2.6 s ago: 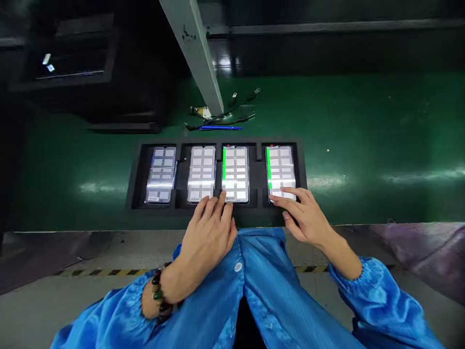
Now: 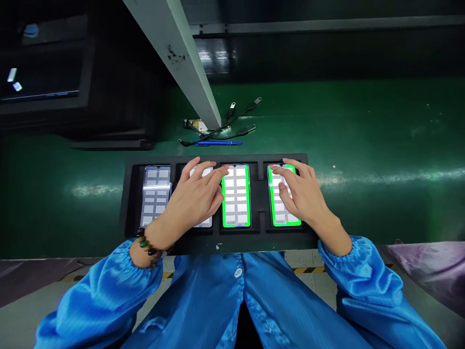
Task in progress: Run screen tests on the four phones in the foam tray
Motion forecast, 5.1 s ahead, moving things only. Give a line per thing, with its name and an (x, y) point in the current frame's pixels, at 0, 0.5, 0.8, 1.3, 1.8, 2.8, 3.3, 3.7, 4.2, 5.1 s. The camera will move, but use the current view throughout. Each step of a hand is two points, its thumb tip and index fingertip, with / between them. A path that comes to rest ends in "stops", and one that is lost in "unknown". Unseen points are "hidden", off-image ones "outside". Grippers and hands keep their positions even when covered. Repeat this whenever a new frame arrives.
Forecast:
left hand: (218, 188)/(231, 171) (226, 188)/(240, 175) (224, 205)/(241, 191) (221, 239)/(236, 233) (233, 244)/(246, 236) (214, 231)/(227, 226) (223, 230)/(235, 224) (239, 234)/(249, 225) (223, 221)/(234, 213) (237, 221)/(248, 212)
right hand: (282, 184)/(270, 171) (294, 186)/(282, 171) (295, 204)/(281, 191) (303, 239)/(287, 230) (312, 242)/(299, 232) (297, 230)/(285, 218) (312, 232)/(298, 218) (302, 229)/(288, 215) (289, 219)/(275, 205) (303, 215)/(291, 199)

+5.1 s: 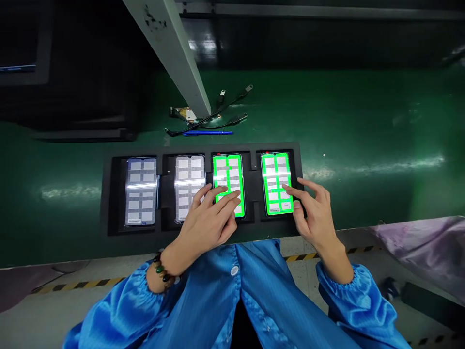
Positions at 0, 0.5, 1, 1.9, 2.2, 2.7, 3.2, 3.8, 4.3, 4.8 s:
black foam tray: (209, 191) (209, 191) (209, 191) (209, 191) (209, 191) (209, 191) (209, 191) (214, 189) (230, 179) (230, 179)
smartphone: (190, 188) (190, 188) (190, 188) (190, 188) (190, 188) (190, 188) (190, 188) (193, 189) (216, 177) (216, 177)
left hand: (231, 212)/(242, 203) (209, 209)/(218, 200) (230, 206)/(239, 196) (216, 199)/(223, 188) (237, 199)/(245, 188) (235, 190)/(242, 175) (237, 192)/(241, 178) (119, 194)/(113, 182) (161, 170)/(163, 152) (160, 197)/(162, 180)
right hand: (296, 203)/(284, 187) (289, 205)/(275, 193) (291, 200)/(279, 185) (299, 195)/(287, 178) (283, 194)/(271, 177) (271, 185)/(258, 171) (299, 185)/(290, 170) (303, 182)/(303, 165) (210, 163)/(199, 149) (217, 195)/(199, 181)

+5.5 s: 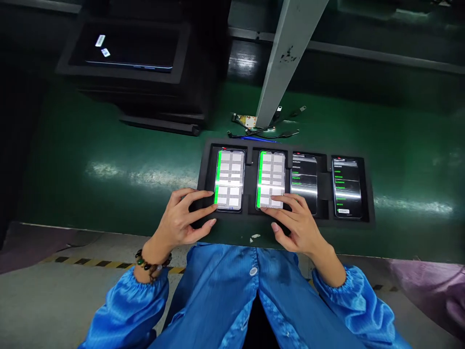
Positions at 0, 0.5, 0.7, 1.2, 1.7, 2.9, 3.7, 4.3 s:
left hand: (211, 216)/(216, 208) (233, 221)/(239, 210) (234, 223)/(240, 210) (233, 220)/(238, 207) (234, 217)/(240, 203) (225, 203)/(230, 188) (239, 189)/(243, 175) (216, 162)/(228, 153)
right hand: (275, 223)/(263, 211) (290, 223)/(279, 210) (286, 222)/(276, 206) (277, 225)/(267, 201) (288, 221)/(279, 199) (284, 208)/(276, 189) (286, 199)/(276, 178) (276, 167)/(269, 150)

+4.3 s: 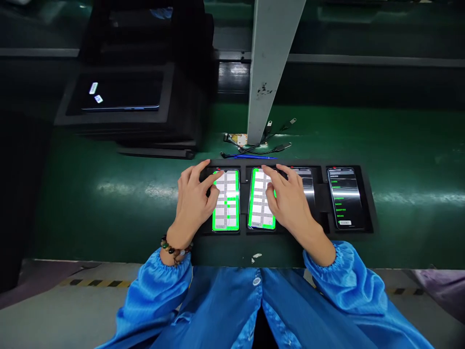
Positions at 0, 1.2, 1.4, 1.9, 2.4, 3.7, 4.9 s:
left hand: (211, 185)/(222, 173) (219, 192)/(227, 177) (219, 201)/(228, 186) (218, 239)/(228, 231) (220, 224)/(227, 208) (208, 232)/(212, 224) (205, 222)/(214, 208)
right hand: (270, 185)/(262, 168) (273, 197)/(261, 181) (272, 205)/(259, 187) (278, 243)/(257, 229) (274, 223)/(260, 206) (277, 240)/(261, 226) (268, 222)/(255, 206)

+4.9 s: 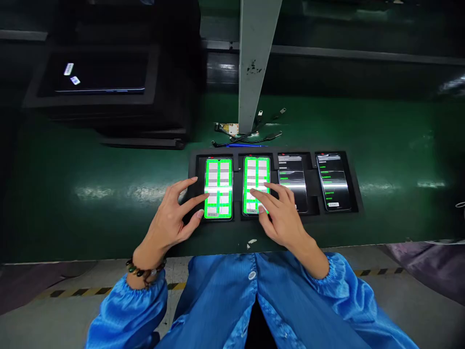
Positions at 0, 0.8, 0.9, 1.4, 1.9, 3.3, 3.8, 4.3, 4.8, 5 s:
black foam tray: (274, 187) (274, 187) (274, 187) (274, 187) (274, 187) (268, 200) (263, 200) stops
smartphone: (256, 186) (258, 185) (258, 185) (258, 185) (258, 185) (247, 199) (243, 196) stops
left hand: (199, 210)/(208, 196) (201, 204)/(206, 188) (204, 202)/(207, 188) (216, 201)/(218, 185) (229, 198)/(232, 184) (190, 197)/(192, 180) (187, 192)/(195, 176) (227, 205)/(239, 196) (268, 205)/(276, 195) (268, 199)/(277, 189)
right hand: (262, 207)/(249, 191) (256, 199)/(246, 182) (266, 198)/(257, 184) (252, 194)/(243, 179) (273, 190)/(265, 178) (355, 203)/(352, 184) (334, 205)/(326, 187) (344, 203)/(331, 188) (344, 206)/(330, 193) (346, 210)/(331, 198)

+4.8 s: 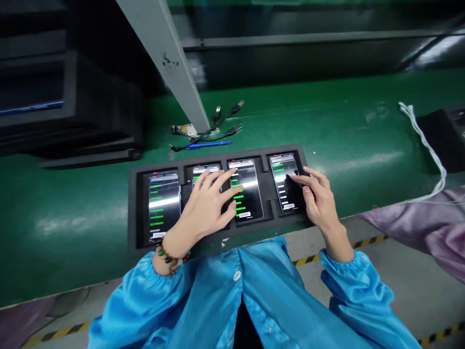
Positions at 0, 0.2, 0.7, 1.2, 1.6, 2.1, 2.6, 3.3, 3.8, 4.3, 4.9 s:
left hand: (233, 201)/(242, 189) (232, 195)/(241, 183) (226, 187)/(236, 176) (211, 191)/(217, 172) (151, 213)/(163, 199) (153, 203)/(161, 186) (141, 213)/(156, 203) (148, 208)/(149, 189) (154, 214)/(160, 199) (178, 201)/(163, 177) (198, 190)/(174, 165)
right hand: (306, 187)/(293, 177) (308, 191)/(295, 182) (305, 190)/(293, 182) (286, 198)/(272, 188) (246, 212)/(228, 204) (226, 190)/(214, 180) (224, 215)/(205, 212) (304, 192)/(292, 182) (231, 206)/(214, 195) (280, 183)/(295, 163) (277, 185)/(291, 163)

